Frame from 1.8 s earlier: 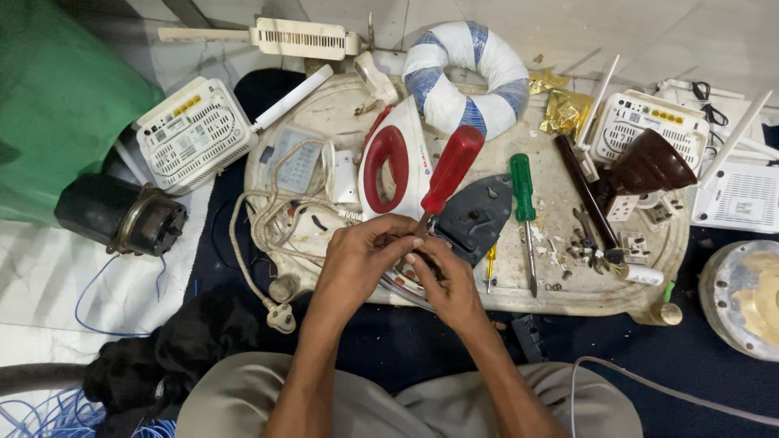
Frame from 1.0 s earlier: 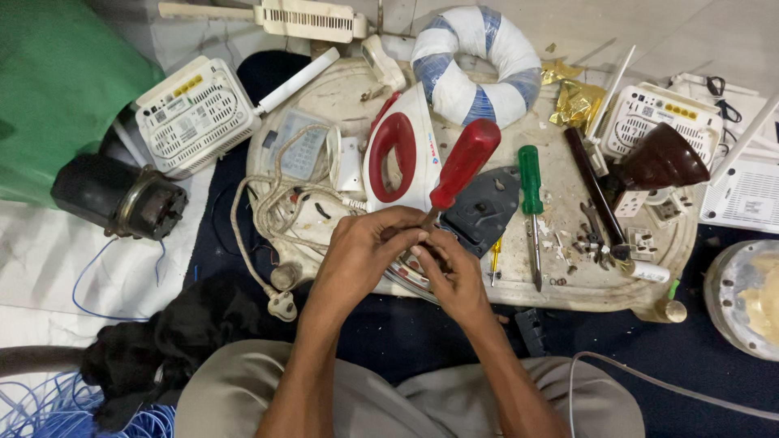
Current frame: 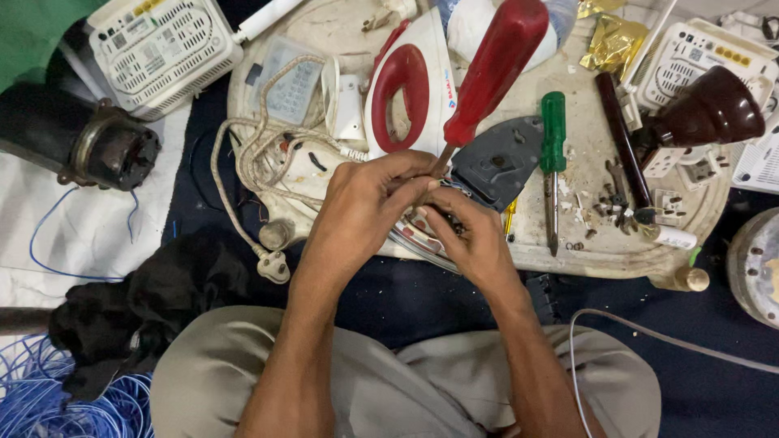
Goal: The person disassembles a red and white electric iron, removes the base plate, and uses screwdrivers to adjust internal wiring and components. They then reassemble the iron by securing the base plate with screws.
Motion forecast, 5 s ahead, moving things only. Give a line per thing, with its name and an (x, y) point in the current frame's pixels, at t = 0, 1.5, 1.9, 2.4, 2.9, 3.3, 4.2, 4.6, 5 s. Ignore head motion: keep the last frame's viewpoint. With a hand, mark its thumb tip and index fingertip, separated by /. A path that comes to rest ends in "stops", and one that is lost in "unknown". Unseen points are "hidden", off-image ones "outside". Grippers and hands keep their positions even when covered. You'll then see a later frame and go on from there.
red-handled screwdriver: (477, 102) (498, 134) (494, 141) (499, 118) (502, 162) (485, 159) (472, 170) (485, 206) (504, 193)
metal iron base plate: (416, 231) (419, 240) (414, 240) (400, 201) (424, 237) (426, 235) (397, 219) (384, 211) (397, 200)
left hand: (427, 180)/(434, 164) (440, 197)/(441, 177) (438, 205)/(434, 179) (593, 159)/(582, 136) (582, 160)/(525, 194) (574, 148)/(507, 179) (553, 170)/(513, 187) (562, 210)/(519, 211) (567, 139)/(540, 159)
right hand: (425, 214)/(427, 192) (420, 220)/(425, 199) (422, 223)/(425, 204) (422, 218)/(425, 207) (421, 234)/(431, 221) (429, 225)/(438, 208) (431, 229)/(438, 222) (439, 209)/(445, 198) (452, 213)/(444, 192)

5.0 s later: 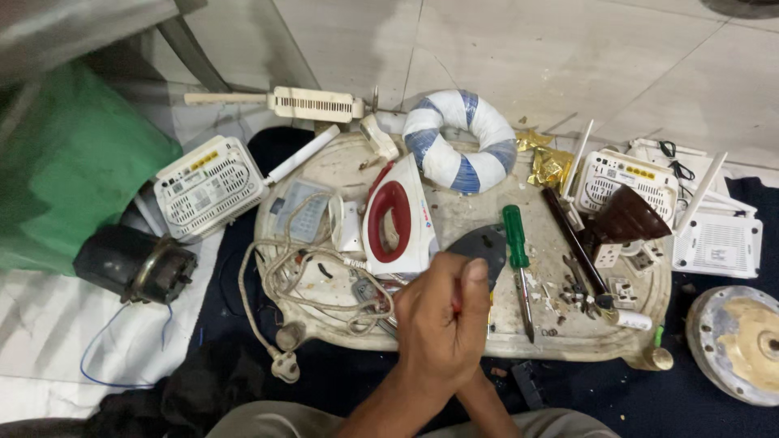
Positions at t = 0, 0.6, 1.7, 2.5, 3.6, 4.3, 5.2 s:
red-handled screwdriver: (454, 302) (455, 293) (452, 289) (464, 304) (447, 278) (434, 283) (490, 349)
left hand: (485, 266)/(474, 277) (492, 278)/(473, 317) (478, 260)/(476, 269) (485, 277)/(480, 323) (469, 263)/(473, 281) (422, 254)/(449, 287) (522, 336)/(515, 339)
right hand: (433, 315)/(425, 297) (410, 324)/(421, 294) (438, 311)/(425, 302) (407, 328)/(423, 295) (403, 327)/(411, 310) (402, 326)/(410, 305) (391, 321)/(399, 312)

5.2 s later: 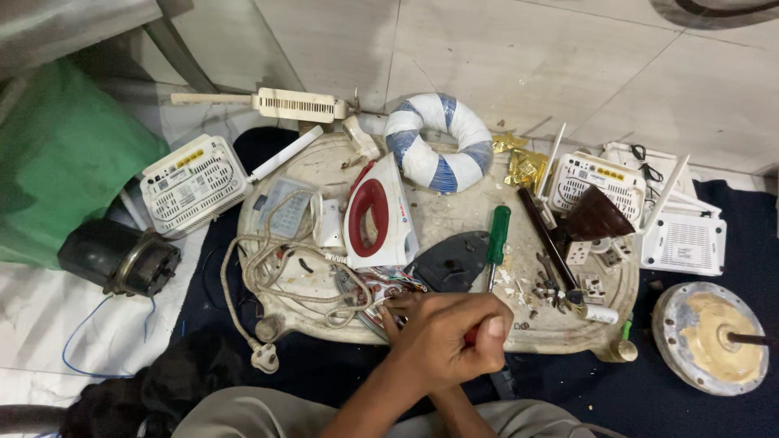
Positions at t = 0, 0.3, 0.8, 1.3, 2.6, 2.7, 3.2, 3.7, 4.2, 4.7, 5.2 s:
red-handled screwdriver: (472, 333) (425, 276) (396, 255) (364, 255) (431, 233) (429, 230) (432, 227) (437, 231) (433, 225) (440, 231) (462, 266)
metal iron base plate: (389, 302) (399, 307) (415, 315) (411, 318) (408, 320) (406, 319) (406, 320) (407, 321) (406, 320) (408, 322) (415, 330)
left hand: (501, 321)/(496, 325) (433, 258)/(437, 277) (416, 264)/(411, 247) (377, 247)/(371, 242) (428, 254)/(430, 212) (426, 251)/(430, 211) (430, 249)/(431, 210) (435, 255)/(434, 212) (431, 250)/(431, 208) (436, 255)/(439, 213) (454, 292)/(454, 246)
right hand: (384, 315)/(392, 306) (398, 323)/(403, 303) (454, 317)/(452, 304) (435, 323)/(431, 297) (429, 320)/(425, 309) stops

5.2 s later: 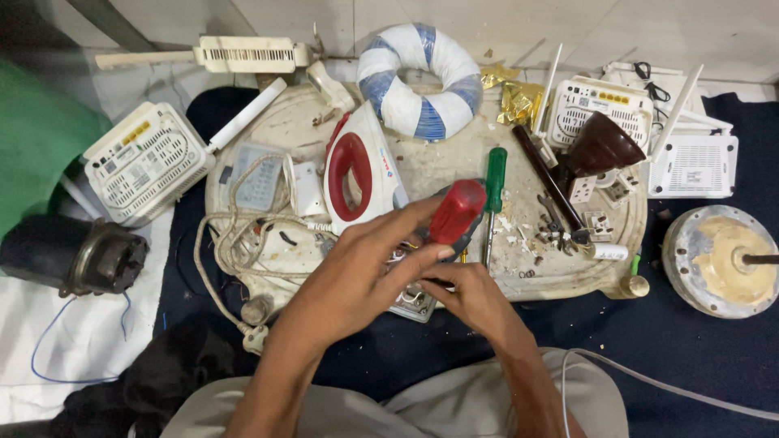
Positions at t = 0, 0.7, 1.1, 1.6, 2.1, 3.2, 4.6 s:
red-handled screwdriver: (450, 224) (450, 217) (459, 234) (426, 228) (440, 227) (446, 223) (504, 253)
metal iron base plate: (408, 296) (410, 289) (413, 289) (404, 290) (418, 292) (420, 296) (389, 268)
left hand: (442, 256)/(440, 202) (448, 250)/(439, 193) (454, 262)/(440, 209) (499, 268)/(476, 236) (497, 216)/(467, 247) (503, 211)/(475, 235) (556, 268)/(534, 231)
right hand: (422, 287)/(419, 274) (427, 282)/(419, 269) (421, 284)/(425, 275) (418, 279)/(426, 264) (398, 304)/(433, 257) (404, 306)/(434, 260) (415, 296)/(425, 268)

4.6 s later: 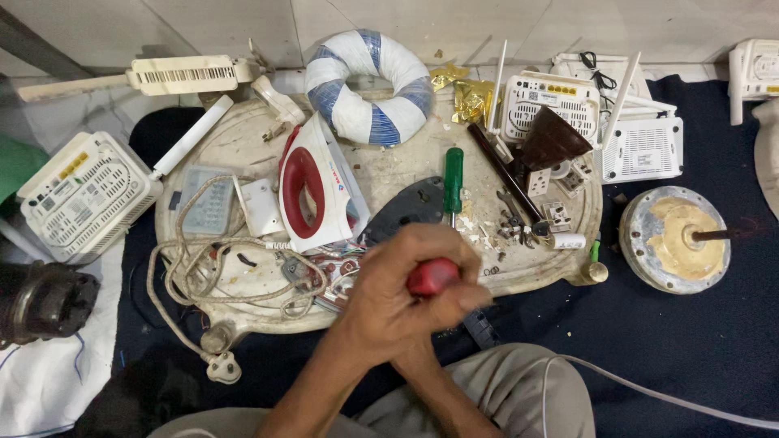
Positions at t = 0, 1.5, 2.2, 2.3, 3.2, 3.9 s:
red-handled screwdriver: (431, 279) (322, 233) (382, 260) (373, 254) (359, 265) (391, 252)
metal iron base plate: (349, 283) (373, 301) hidden hidden hidden hidden
left hand: (484, 290)/(460, 253) (331, 214)/(358, 218) (405, 235)/(403, 221) (395, 232)/(399, 222) (382, 242)/(366, 226) (417, 241)/(418, 234)
right hand: (378, 310)/(387, 280) (361, 321)/(380, 277) (373, 297)/(378, 271) (375, 295)/(376, 275) (366, 313)/(376, 288) (378, 293)/(384, 265)

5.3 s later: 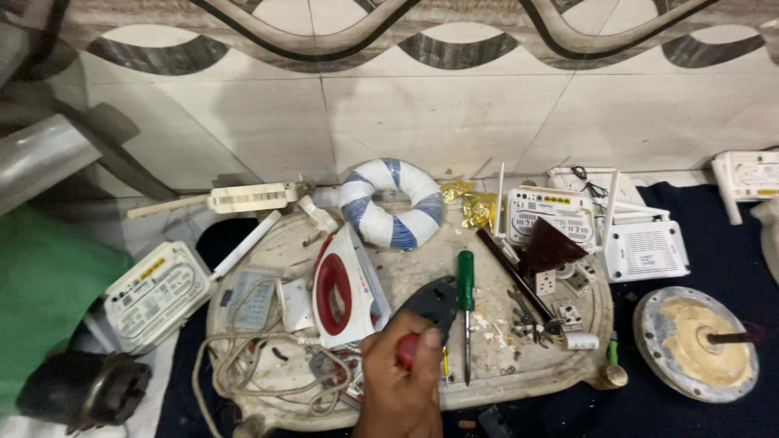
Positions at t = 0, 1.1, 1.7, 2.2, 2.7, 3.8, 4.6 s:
red-handled screwdriver: (408, 350) (432, 363) (449, 304) (453, 286) (427, 243) (429, 299) (447, 323)
metal iron base plate: (354, 380) (384, 378) (389, 388) (398, 392) (397, 381) (398, 359) (440, 291)
dark grey iron inner cover: (428, 309) (428, 309) (428, 309) (428, 309) (428, 309) (426, 299) (494, 269)
red and white iron body: (346, 287) (346, 287) (346, 287) (346, 287) (346, 287) (339, 279) (380, 225)
left hand: (437, 336)/(433, 353) (430, 382)/(426, 345) (400, 387)/(387, 350) (414, 361)/(412, 337) (387, 341)/(386, 321) (394, 376)/(392, 373) (397, 400)/(390, 382)
right hand: (390, 393)/(404, 359) (419, 392)/(424, 378) (410, 366)/(406, 346) (410, 367)/(411, 344) (419, 374)/(438, 346) (436, 354)/(436, 354) (500, 308)/(493, 307)

